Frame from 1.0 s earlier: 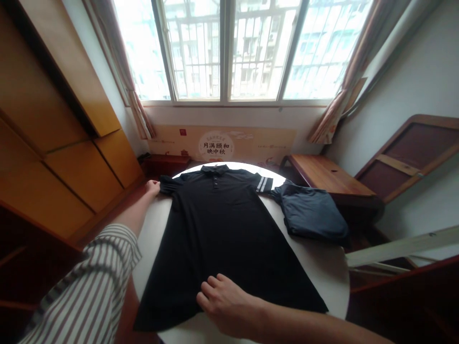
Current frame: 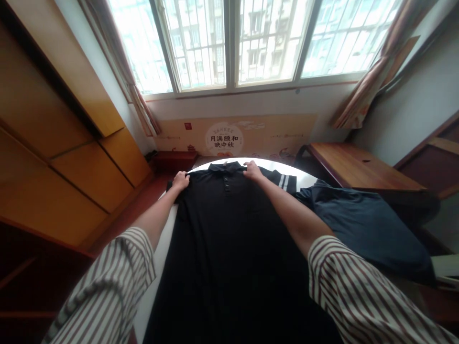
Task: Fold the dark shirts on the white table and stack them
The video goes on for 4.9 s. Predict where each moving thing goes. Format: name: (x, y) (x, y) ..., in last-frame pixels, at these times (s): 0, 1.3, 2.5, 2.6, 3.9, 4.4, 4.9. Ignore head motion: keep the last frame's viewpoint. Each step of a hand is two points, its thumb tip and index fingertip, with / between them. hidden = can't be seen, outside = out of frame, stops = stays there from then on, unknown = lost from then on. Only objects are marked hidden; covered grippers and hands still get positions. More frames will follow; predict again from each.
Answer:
black polo shirt with striped sleeve: (231, 234) (231, 235) (232, 240) (233, 238) (235, 250) hidden hidden
left hand: (189, 176)/(188, 175) (201, 288)/(212, 266) (175, 183)/(168, 185) (176, 183)/(168, 184) (209, 195)/(206, 186) unknown
right hand: (244, 172)/(242, 166) (260, 305)/(250, 254) (181, 311)/(174, 279) (181, 314)/(173, 281) (190, 336)/(178, 321) unknown

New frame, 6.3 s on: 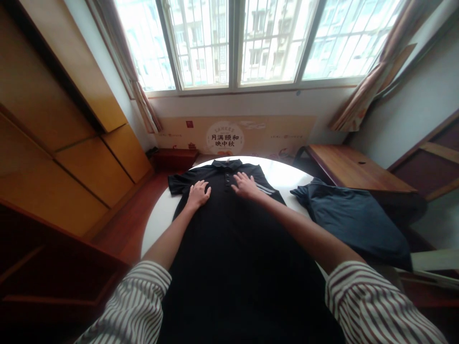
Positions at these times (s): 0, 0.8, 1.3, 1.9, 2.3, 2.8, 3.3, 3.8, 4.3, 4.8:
black polo shirt with striped sleeve: (229, 234) (230, 231) (230, 232) (231, 232) (232, 230) (231, 229) (231, 234) (231, 234) (233, 239) (237, 242)
left hand: (210, 187)/(208, 182) (177, 172)/(174, 171) (178, 170)/(178, 168) (200, 175)/(198, 175) (194, 173)/(192, 174) (209, 176)/(206, 171) (198, 206)/(202, 200) (168, 277)/(159, 253) (156, 300)/(148, 286) (157, 252)/(152, 251)
right hand: (231, 187)/(233, 177) outside/(178, 310) outside/(180, 310) outside/(179, 309) outside/(180, 309) outside/(180, 309) (273, 314)/(261, 290) (325, 311)/(317, 272) (353, 343)/(335, 324) (331, 281)/(322, 274)

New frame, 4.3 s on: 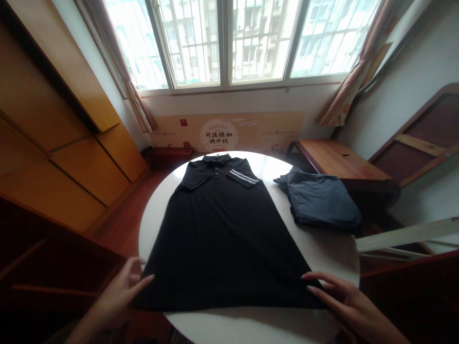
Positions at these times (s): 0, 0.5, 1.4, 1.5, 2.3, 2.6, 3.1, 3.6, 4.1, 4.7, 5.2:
black polo shirt with striped sleeve: (221, 222) (223, 223) (224, 220) (223, 220) (223, 244) (222, 248) (223, 246) (220, 219) (222, 214) stops
left hand: (154, 272)/(147, 264) (154, 235)/(149, 235) (193, 165)/(189, 165) (192, 163)/(189, 163) (152, 247)/(156, 245) (152, 258)/(157, 257) (179, 201)/(174, 202) (184, 178)/(180, 180) (210, 191)/(211, 183) (179, 201)/(168, 197) (182, 215)/(183, 207)
right hand: (310, 289)/(301, 280) (296, 245)/(292, 243) (239, 161)/(246, 161) (241, 159)/(245, 160) (295, 236)/(291, 236) (296, 249)/(287, 257) (265, 196)/(265, 193) (264, 178)/(262, 177) (230, 186)/(233, 179) (216, 208)/(216, 197) (201, 243)/(197, 226)

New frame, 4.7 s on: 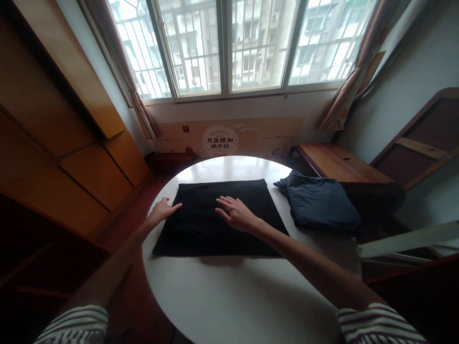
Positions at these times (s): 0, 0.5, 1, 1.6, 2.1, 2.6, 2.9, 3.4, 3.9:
black polo shirt with striped sleeve: (222, 217) (226, 217) (246, 218) (251, 215) (253, 215) stops
left hand: (182, 204)/(171, 200) (184, 217)/(185, 210) (251, 213)/(245, 190) (255, 240)/(256, 229) (265, 239)/(270, 232) (280, 257)/(280, 251) (252, 258)/(255, 238) (236, 259)/(247, 248) (276, 251)/(274, 245)
right hand: (218, 210)/(217, 200) (202, 245)/(199, 228) (224, 183)/(224, 182) (255, 182)/(250, 180) (257, 187)/(259, 183) (264, 186)/(265, 182) (266, 180)/(266, 174) (229, 183)/(228, 183) (255, 178)/(257, 174)

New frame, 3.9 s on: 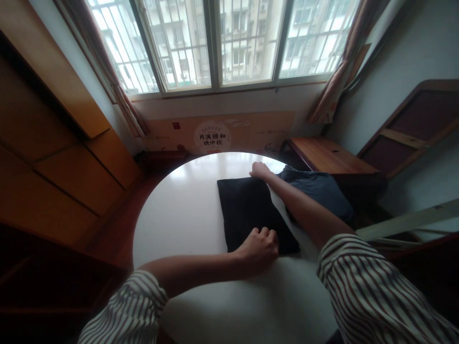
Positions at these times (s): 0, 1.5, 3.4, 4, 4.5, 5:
black polo shirt with striped sleeve: (251, 214) (252, 216) (247, 217) (239, 225) (237, 233) (236, 220)
left hand: (273, 250)/(270, 243) (260, 224)/(261, 232) (231, 209)/(221, 192) (219, 210)/(216, 202) (208, 229)/(203, 208) (216, 197)/(212, 191)
right hand: (249, 174)/(251, 171) (243, 192)/(243, 183) (257, 205)/(261, 203) (255, 221)/(265, 191) (271, 225)/(268, 210) (251, 195)/(253, 187)

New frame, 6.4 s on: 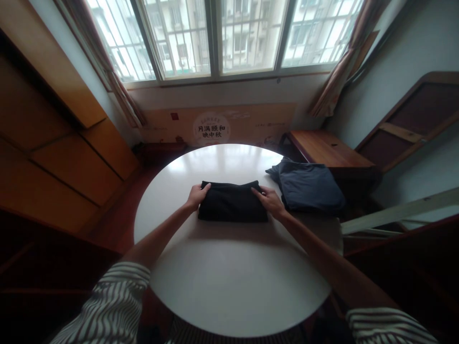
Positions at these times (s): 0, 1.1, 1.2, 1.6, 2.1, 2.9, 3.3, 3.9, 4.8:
black polo shirt with striped sleeve: (232, 202) (233, 200) (233, 200) (231, 204) (233, 203) (232, 209) (232, 212) stops
left hand: (213, 183)/(211, 189) (215, 180)/(214, 184) (214, 180)/(213, 184) (224, 192)/(224, 185) (221, 196)/(215, 192) (214, 223)/(226, 215) (215, 229)/(216, 223) (208, 236)/(213, 234) (196, 201)/(206, 198)
right hand: (250, 189)/(250, 191) (256, 179)/(256, 178) (256, 180)/(256, 179) (233, 198)/(234, 187) unknown

